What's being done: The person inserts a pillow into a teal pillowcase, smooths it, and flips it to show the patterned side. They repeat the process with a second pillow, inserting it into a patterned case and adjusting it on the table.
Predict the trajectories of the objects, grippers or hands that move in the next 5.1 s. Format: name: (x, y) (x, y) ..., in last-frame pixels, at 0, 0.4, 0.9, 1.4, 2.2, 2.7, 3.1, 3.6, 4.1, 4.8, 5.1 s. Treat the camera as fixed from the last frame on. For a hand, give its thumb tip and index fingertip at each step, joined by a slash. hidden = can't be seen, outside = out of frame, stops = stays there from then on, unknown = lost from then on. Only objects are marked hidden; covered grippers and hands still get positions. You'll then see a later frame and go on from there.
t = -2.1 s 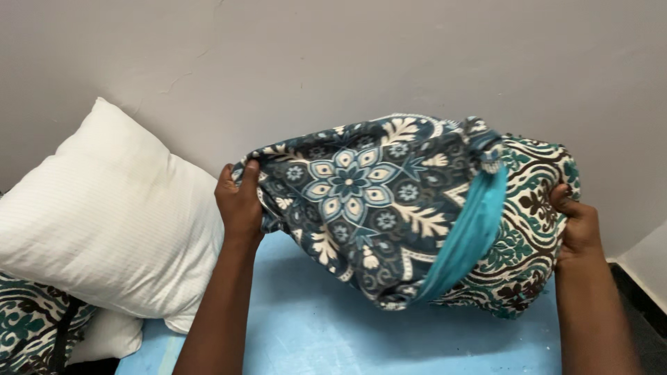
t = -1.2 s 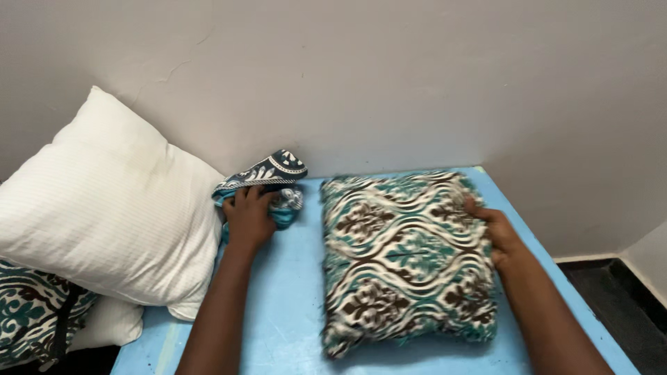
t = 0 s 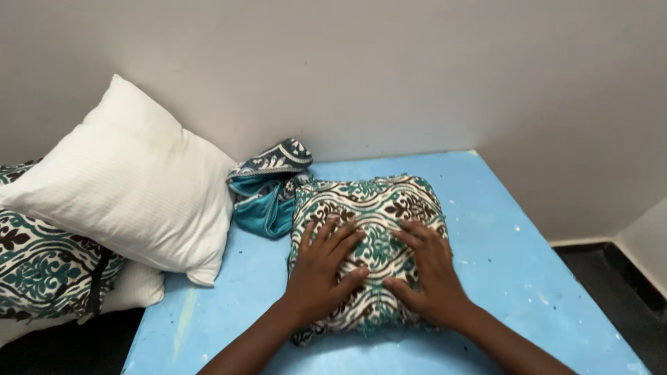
teal, brown and white patterned pillow: (370, 255) (375, 252) (367, 251) (367, 254) (371, 246) (367, 259) (366, 251) (356, 211) (358, 198) (368, 188) (370, 224)
left hand: (365, 276)/(358, 232) (323, 329)/(295, 295) (306, 321)/(291, 313) (291, 319)/(284, 304) (361, 255)/(347, 195) (317, 217)/(304, 186) (350, 239)/(325, 188) (342, 225)/(291, 170) (319, 207)/(297, 172) (303, 209)/(293, 182) (274, 246)/(294, 230)
right hand: (386, 283)/(397, 234) (427, 335)/(456, 311) (444, 315)/(455, 301) (449, 336)/(446, 303) (397, 245)/(409, 197) (433, 240)/(436, 195) (387, 237)/(402, 194) (388, 216)/(421, 161) (404, 203)/(420, 161) (411, 211)/(431, 182) (455, 251)/(442, 231)

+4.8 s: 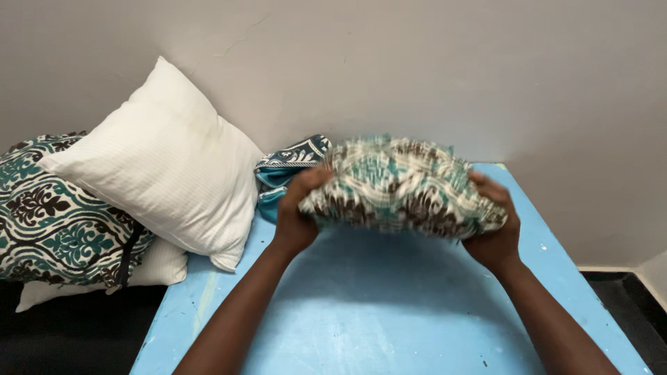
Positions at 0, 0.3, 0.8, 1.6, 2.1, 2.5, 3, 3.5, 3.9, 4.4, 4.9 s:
teal, brown and white patterned pillow: (401, 190) (398, 226) (394, 225) (399, 260) (396, 261) (390, 255) (400, 254) (402, 233) (402, 292) (407, 287) (412, 238)
left hand: (335, 205)/(330, 176) (301, 239)/(321, 224) (382, 269)/(379, 179) (363, 283)/(362, 234) (367, 257)/(361, 193) (376, 228)/(356, 213) (372, 220)/(336, 199) (376, 203)/(343, 183) (341, 218)/(336, 230) (366, 226)/(353, 220) (357, 185)/(355, 186)
right hand: (444, 217)/(470, 189) (484, 262)/(472, 240) (410, 270)/(411, 184) (439, 257)/(440, 238) (425, 272)/(404, 192) (412, 245)/(414, 208) (432, 235)/(461, 212) (431, 216)/(459, 197) (472, 236)/(470, 231) (446, 239)/(450, 237) (487, 177)/(479, 191)

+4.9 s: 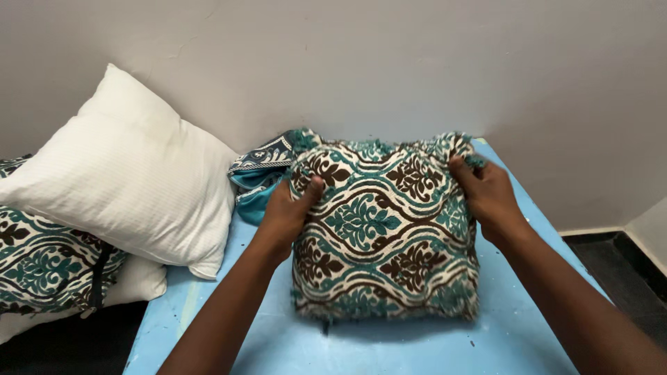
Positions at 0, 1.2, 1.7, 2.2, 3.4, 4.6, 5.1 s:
teal, brown and white patterned pillow: (384, 227) (368, 200) (373, 214) (375, 206) (381, 247) (367, 235) (365, 203)
left hand: (321, 179)/(322, 180) (289, 227)/(294, 216) (344, 255)/(338, 175) (365, 205)/(354, 165) (352, 235)/(356, 183) (319, 198)/(304, 190) (321, 189)/(295, 149)
right hand: (453, 157)/(447, 172) (449, 227)/(445, 211) (416, 247)/(403, 167) (392, 206)/(378, 158) (412, 240)/(382, 177) (410, 205)/(442, 177) (417, 196)/(450, 121)

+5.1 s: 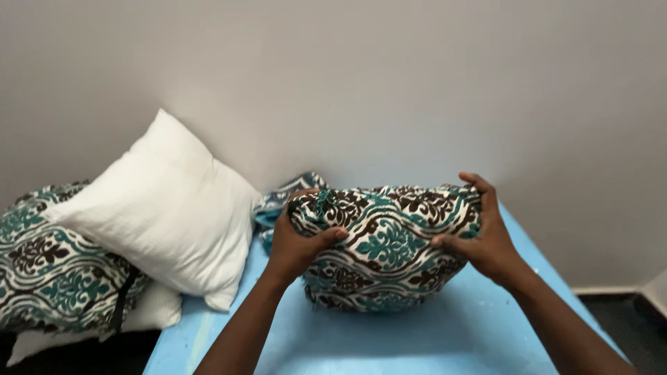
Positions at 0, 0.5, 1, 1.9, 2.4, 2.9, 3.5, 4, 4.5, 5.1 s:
teal, brown and white patterned pillow: (384, 246) (381, 257) (383, 242) (381, 286) (382, 292) (384, 290) (386, 291) (384, 295) (381, 312) (400, 329)
left hand: (344, 231)/(321, 194) (317, 215)/(319, 230) (282, 251)/(294, 271) (342, 264)/(323, 238) (349, 249)/(333, 221) (386, 261)/(373, 237) (366, 250)/(368, 224) (359, 290)/(338, 244) (306, 314)/(319, 269) (328, 280)/(325, 260)
right hand: (433, 241)/(463, 174) (436, 237)/(459, 221) (473, 234)/(451, 254) (414, 259)/(436, 240) (396, 253)/(408, 218) (383, 268)/(381, 233) (394, 249)/(403, 222) (397, 272)/(407, 234) (433, 337)/(436, 325) (395, 271)/(390, 257)

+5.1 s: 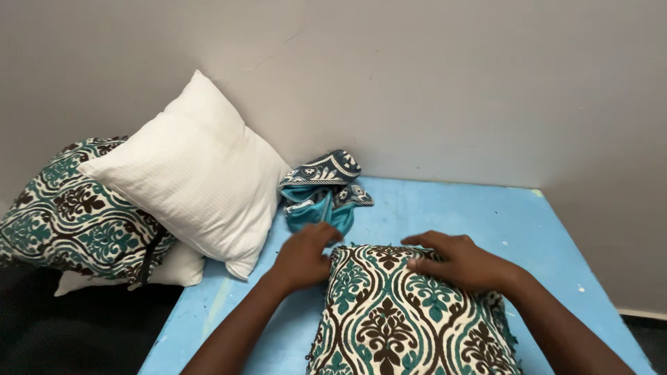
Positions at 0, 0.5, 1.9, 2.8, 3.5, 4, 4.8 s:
teal, brown and white patterned pillow: (409, 318) (389, 308) stops
teal pillowcase with blue floral side: (322, 193) (348, 173) (379, 184) (366, 190) (390, 189) (400, 193) (387, 203)
left hand: (338, 259)/(337, 239) (353, 226)/(368, 214) (309, 181)/(308, 171) (356, 220)/(335, 224) (380, 225)/(378, 213) (377, 225)/(368, 221) (328, 216)/(338, 197)
right hand: (410, 259)/(406, 243) (374, 232)/(388, 213) (468, 167)/(446, 181) (432, 214)/(438, 200) (416, 226)/(413, 215) (441, 198)/(444, 185) (448, 219)/(457, 185)

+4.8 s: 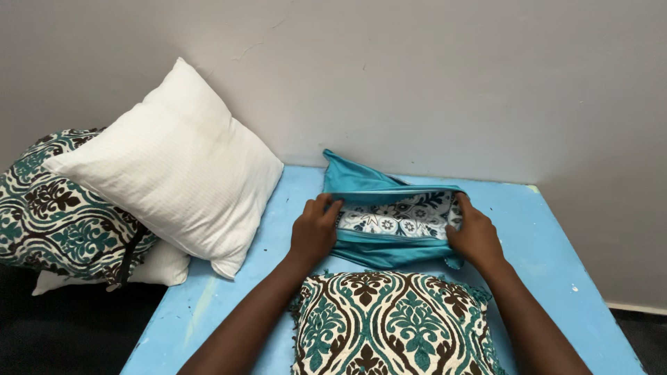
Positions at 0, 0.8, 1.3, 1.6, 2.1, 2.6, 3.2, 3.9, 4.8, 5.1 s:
teal, brown and white patterned pillow: (394, 330) (394, 330) (394, 330) (394, 330) (394, 330) (409, 334) (421, 329) (395, 264) (393, 250) (390, 255)
teal pillowcase with blue floral side: (388, 214) (382, 224) (385, 225) (384, 230) (376, 239) (379, 261) (378, 272) (400, 186) (409, 182) (400, 182)
left hand: (327, 220)/(339, 201) (322, 246)/(317, 218) (322, 267)/(328, 230) (306, 283)/(318, 250) (296, 318)/(310, 268) (308, 333)/(315, 303) (321, 330)/(324, 287) (330, 218)/(347, 193) (426, 318)/(441, 227) (424, 297)/(440, 253)
right hand: (450, 228)/(460, 193) (447, 262)/(452, 234) (463, 285)/(463, 255) (475, 306)/(470, 275) (475, 320)/(473, 288) (494, 310)/(492, 291) (480, 289)/(478, 273) (466, 239)/(474, 213) (466, 248)/(461, 239) (464, 243)/(463, 234)

